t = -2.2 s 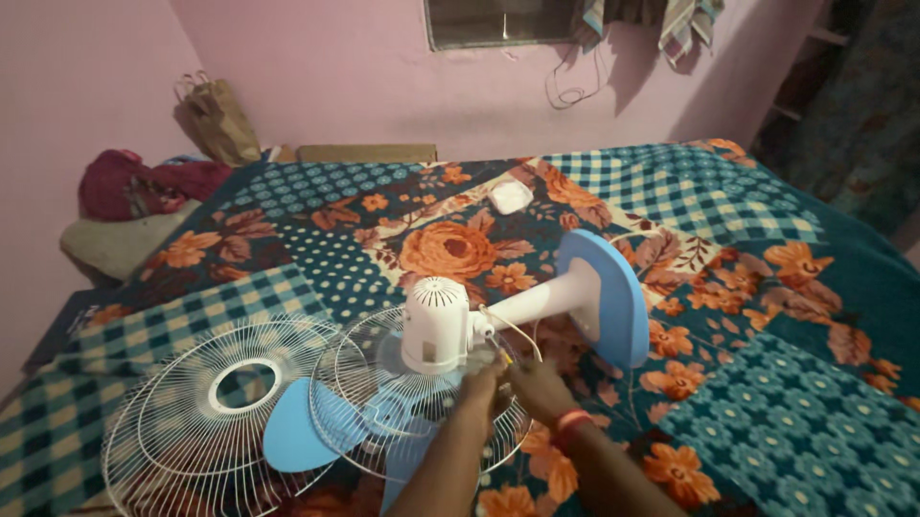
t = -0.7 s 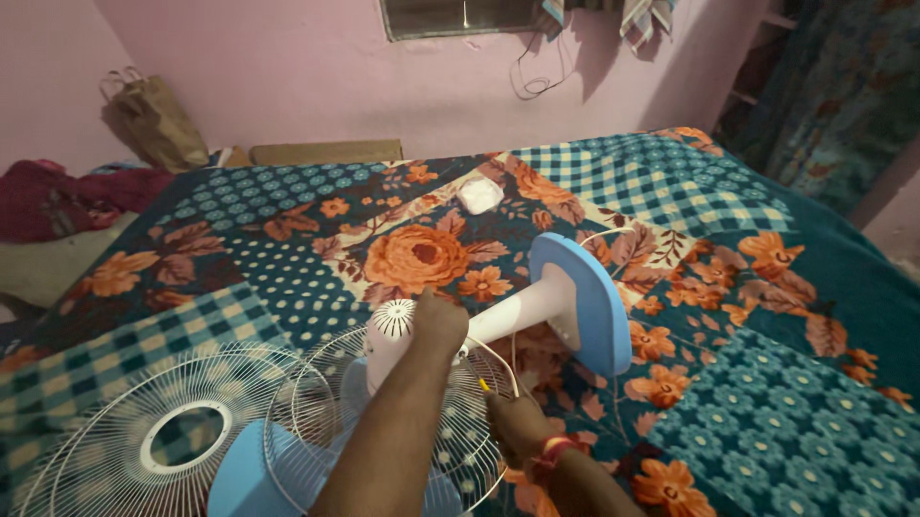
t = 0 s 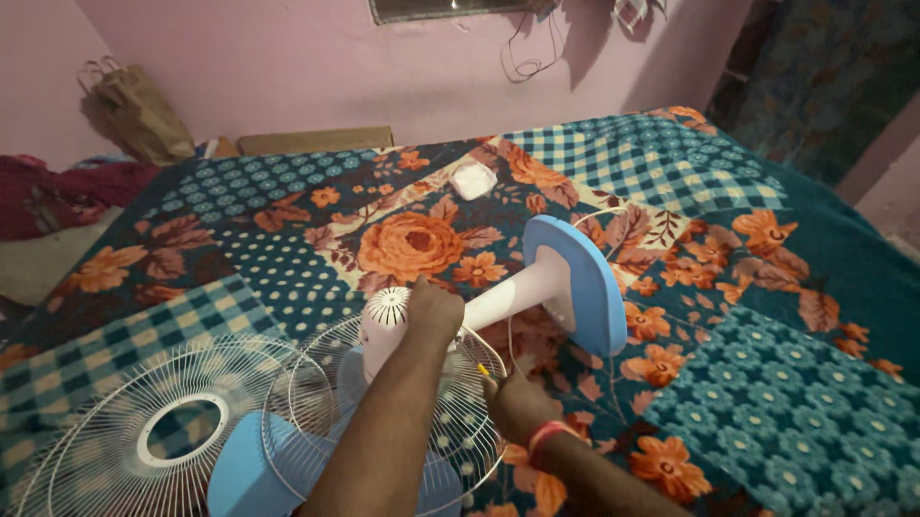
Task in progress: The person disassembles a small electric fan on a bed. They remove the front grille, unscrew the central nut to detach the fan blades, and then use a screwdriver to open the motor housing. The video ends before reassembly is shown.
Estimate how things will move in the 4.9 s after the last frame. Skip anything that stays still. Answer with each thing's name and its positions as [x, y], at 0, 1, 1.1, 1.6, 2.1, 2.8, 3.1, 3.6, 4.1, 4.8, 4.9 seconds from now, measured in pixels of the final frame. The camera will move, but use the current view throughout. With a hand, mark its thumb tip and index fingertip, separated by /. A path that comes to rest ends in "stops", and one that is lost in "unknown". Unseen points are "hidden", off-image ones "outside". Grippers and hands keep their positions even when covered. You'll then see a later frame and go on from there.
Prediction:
white fan body with blue base: [469, 314] [468, 316] [471, 316] [468, 314] [470, 313] [480, 323] [456, 332] stops
left hand: [451, 308]/[447, 316] [453, 309]/[450, 317] [452, 310]/[450, 317] [449, 308]/[447, 316] [454, 313]/[451, 317] [483, 334]/[468, 315] [502, 418]/[514, 419] [491, 388]/[508, 395] [472, 380]/[456, 399] [458, 368]/[479, 373] [467, 366]/[484, 367]
right hand: [487, 378]/[509, 385] [477, 378]/[487, 388] [482, 378]/[483, 400] [497, 369]/[477, 383] [481, 380]/[481, 397] [495, 378]/[486, 371] [489, 376]/[491, 365] [490, 417]/[500, 370] [501, 374]/[506, 374] [485, 400]/[474, 398] [478, 383]/[480, 392]

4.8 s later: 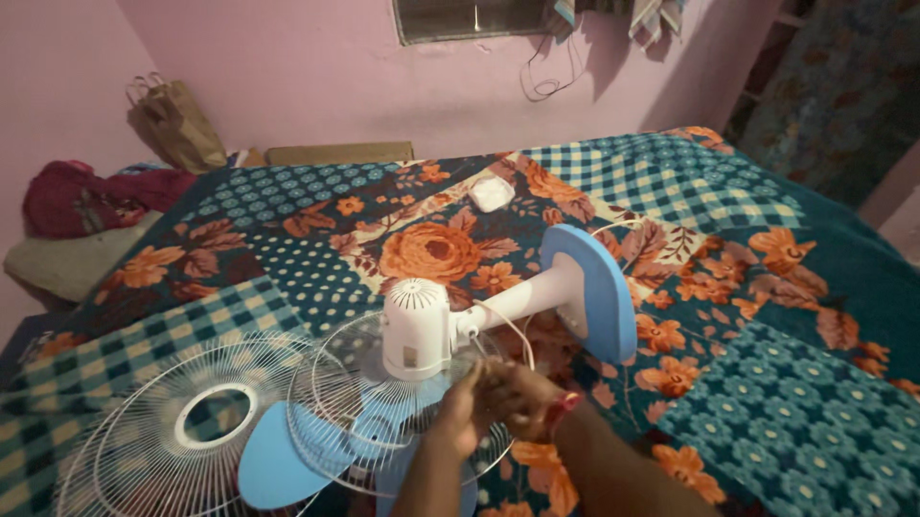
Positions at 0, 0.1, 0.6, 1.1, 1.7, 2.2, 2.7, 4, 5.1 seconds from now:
left hand: [473, 362]/[492, 368] [482, 362]/[497, 364] [489, 358]/[492, 355] [486, 345]/[493, 353] [444, 322]/[432, 271] stops
right hand: [497, 394]/[488, 391] [492, 378]/[493, 387] [499, 383]/[503, 377] [489, 355]/[484, 369] [511, 377]/[509, 380] [498, 365]/[499, 367] [498, 362]/[493, 373] [497, 367]/[501, 374] [489, 360]/[473, 361]

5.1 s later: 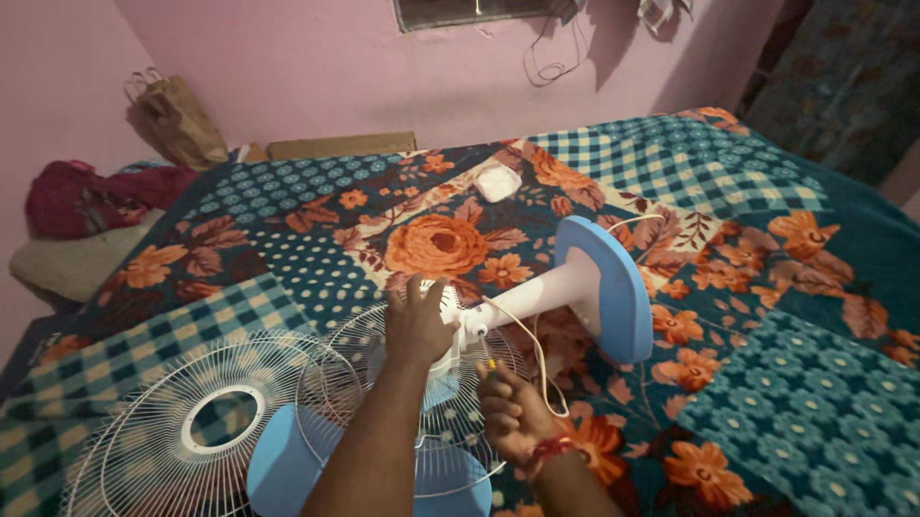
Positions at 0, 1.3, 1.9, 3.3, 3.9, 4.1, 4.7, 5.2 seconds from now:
green and yellow screwdriver: [492, 366] [495, 369] [506, 348] [505, 358] [513, 363] [507, 363] stops
left hand: [458, 326]/[441, 277] [461, 325]/[445, 278] [501, 348]/[471, 349] [507, 358]/[511, 363] [500, 356]/[509, 372] [507, 360]/[509, 371] [503, 358]/[509, 380] [499, 361]/[518, 357]
right hand: [502, 366]/[484, 368] [507, 383]/[496, 392] [514, 373]/[514, 353] [526, 402]/[515, 371] [535, 398]/[526, 373] [533, 411]/[513, 376] [522, 412]/[502, 385] [524, 386]/[510, 397]

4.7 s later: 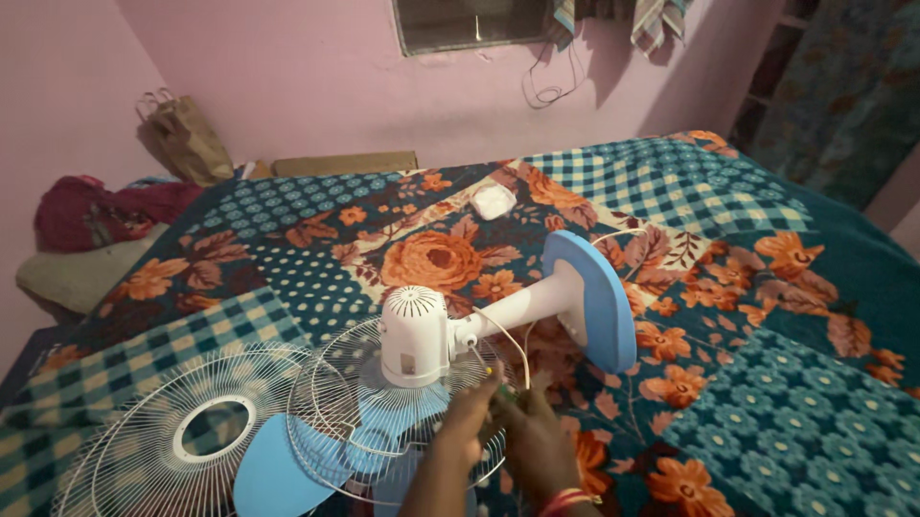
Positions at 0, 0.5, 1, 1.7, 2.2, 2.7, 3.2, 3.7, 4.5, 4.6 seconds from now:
green and yellow screwdriver: [496, 381] [496, 382] [500, 388] [492, 379] [499, 384] [503, 384] [507, 388] [509, 398] [495, 391] [495, 391]
left hand: [493, 371]/[499, 393] [488, 373]/[507, 370] [500, 376]/[508, 384] [495, 377]/[507, 386] [498, 379]/[495, 394] [489, 386]/[490, 389] [496, 386]/[501, 385] [506, 383]/[505, 397] [502, 394]/[507, 397] [503, 392]/[508, 395]
right hand: [509, 424]/[490, 397] [513, 399]/[498, 410] [504, 431]/[517, 389] [503, 438]/[500, 402] [520, 420]/[503, 396] [515, 415]/[519, 396] [525, 412]/[520, 417] [506, 424]/[507, 416] [503, 414]/[500, 425] [502, 417]/[498, 424]

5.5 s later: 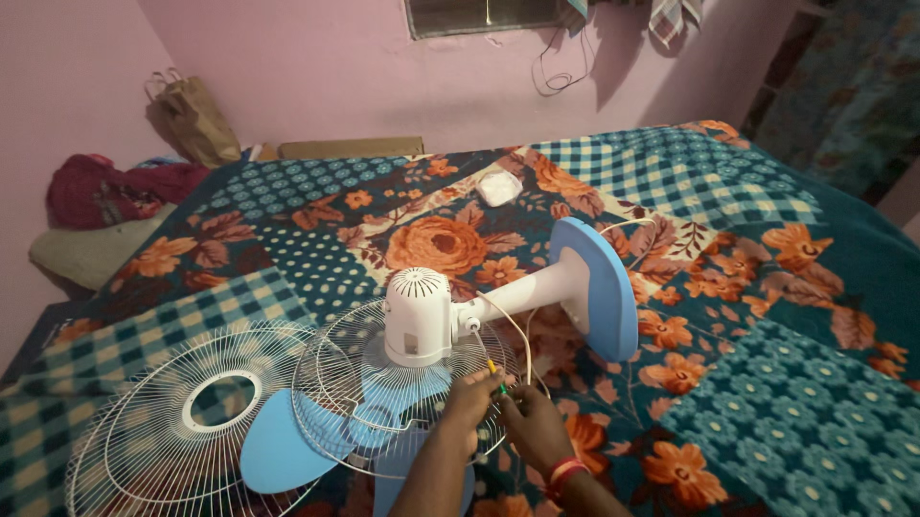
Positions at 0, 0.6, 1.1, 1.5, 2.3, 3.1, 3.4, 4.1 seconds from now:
left hand: [499, 375]/[502, 372] [496, 371]/[507, 372] [498, 361]/[507, 365] [486, 358]/[496, 371] [495, 367]/[510, 367] [494, 370]/[507, 371] [495, 370]/[509, 374] [493, 358]/[498, 369]
right hand: [503, 398]/[502, 403] [501, 394]/[510, 393] [523, 383]/[508, 395] [504, 392]/[507, 372] [515, 398]/[509, 392] [512, 397]/[511, 384] [510, 399]/[515, 377] [505, 404]/[510, 362]

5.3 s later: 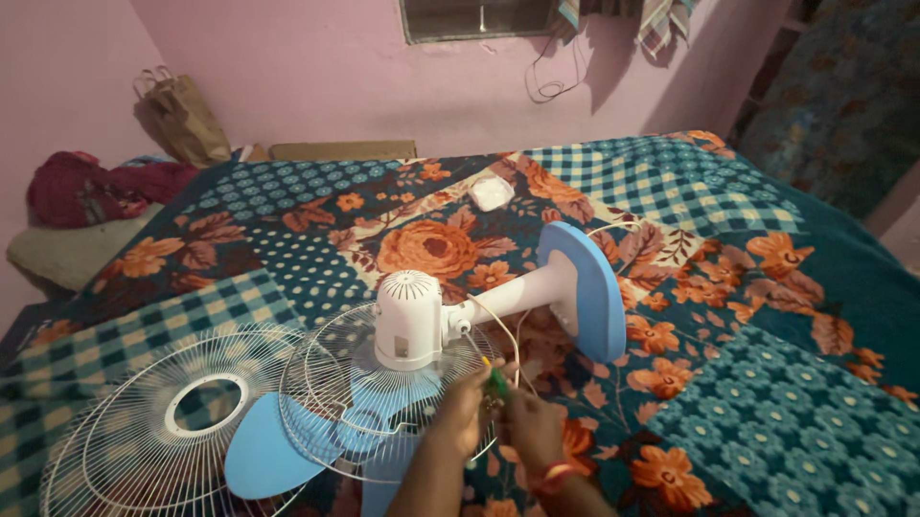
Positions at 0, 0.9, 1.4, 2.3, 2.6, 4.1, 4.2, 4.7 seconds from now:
left hand: [485, 365]/[501, 362] [476, 370]/[489, 370] [481, 361]/[485, 366] [487, 374]/[488, 381] [485, 376]/[493, 381] [490, 366]/[492, 379] [487, 370]/[494, 376] [477, 367]/[490, 383]
right hand: [508, 382]/[493, 398] [497, 391]/[499, 385] [493, 409]/[480, 374] [491, 415]/[491, 394] [509, 393]/[485, 416] [484, 420]/[495, 390] [501, 399]/[508, 391] [505, 391]/[512, 379]

